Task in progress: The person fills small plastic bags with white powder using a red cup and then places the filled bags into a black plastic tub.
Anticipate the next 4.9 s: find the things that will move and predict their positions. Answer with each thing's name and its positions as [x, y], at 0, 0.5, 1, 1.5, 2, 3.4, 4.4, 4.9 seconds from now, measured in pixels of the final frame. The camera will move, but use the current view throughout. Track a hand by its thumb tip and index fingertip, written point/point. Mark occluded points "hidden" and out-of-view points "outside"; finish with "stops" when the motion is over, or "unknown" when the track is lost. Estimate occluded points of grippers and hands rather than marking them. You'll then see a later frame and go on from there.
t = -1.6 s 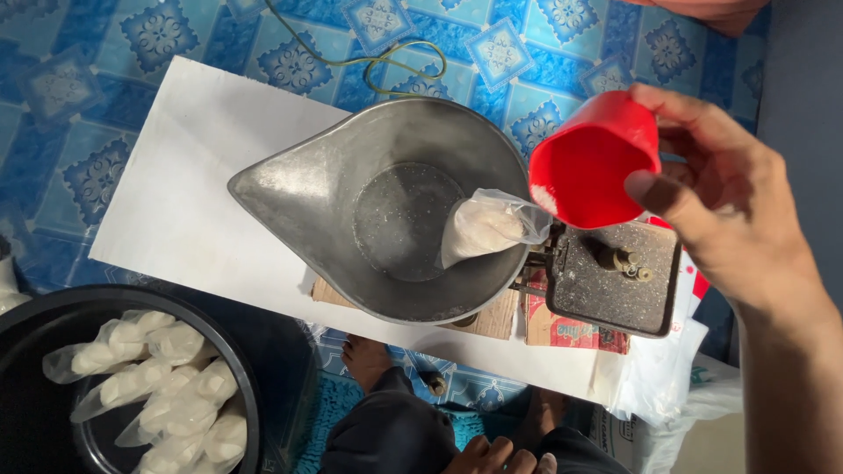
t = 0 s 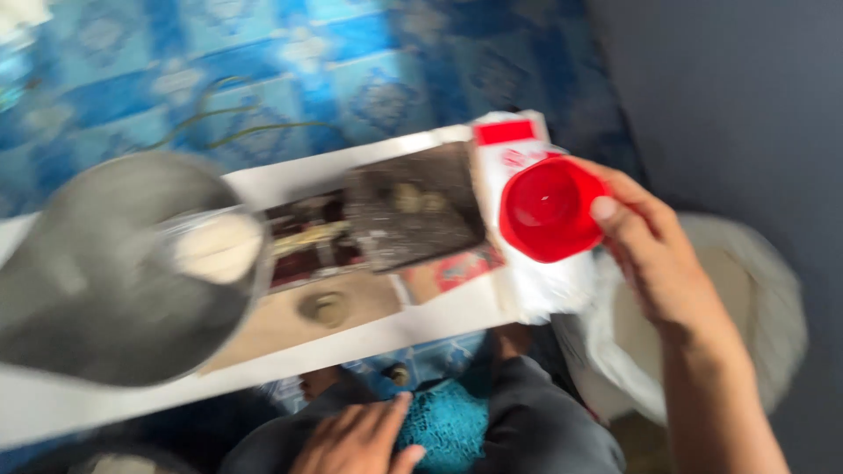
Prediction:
red plastic cup: [553, 208] [735, 302] [743, 301] [763, 272] [537, 216] [281, 198] [104, 233] [119, 218]
right hand: [597, 203]/[567, 165] [756, 308]/[760, 292] [706, 316]/[758, 301] [794, 299]/[774, 278] [575, 243]/[577, 174] [292, 202]/[318, 137] [173, 281]/[89, 189] [173, 250]/[108, 159]

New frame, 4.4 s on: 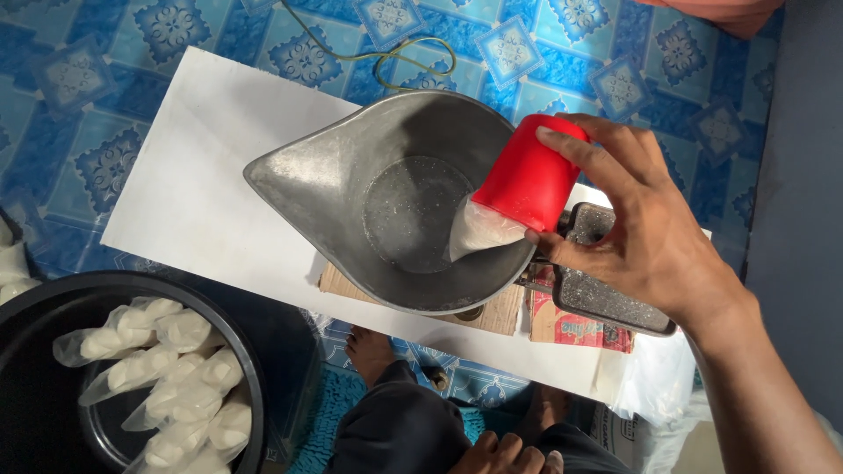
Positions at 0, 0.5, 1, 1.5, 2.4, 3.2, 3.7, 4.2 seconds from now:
red plastic cup: [531, 174] [549, 168] [594, 164] [726, 215] outside outside outside outside
left hand: [555, 462]/[549, 462] [553, 464]/[548, 461] [561, 470]/[551, 461] outside/[553, 453] [521, 463]/[521, 404] unknown
right hand: [536, 241]/[549, 132] [562, 218]/[578, 116] [634, 167]/[628, 103] [805, 221]/[712, 180] outside outside outside outside

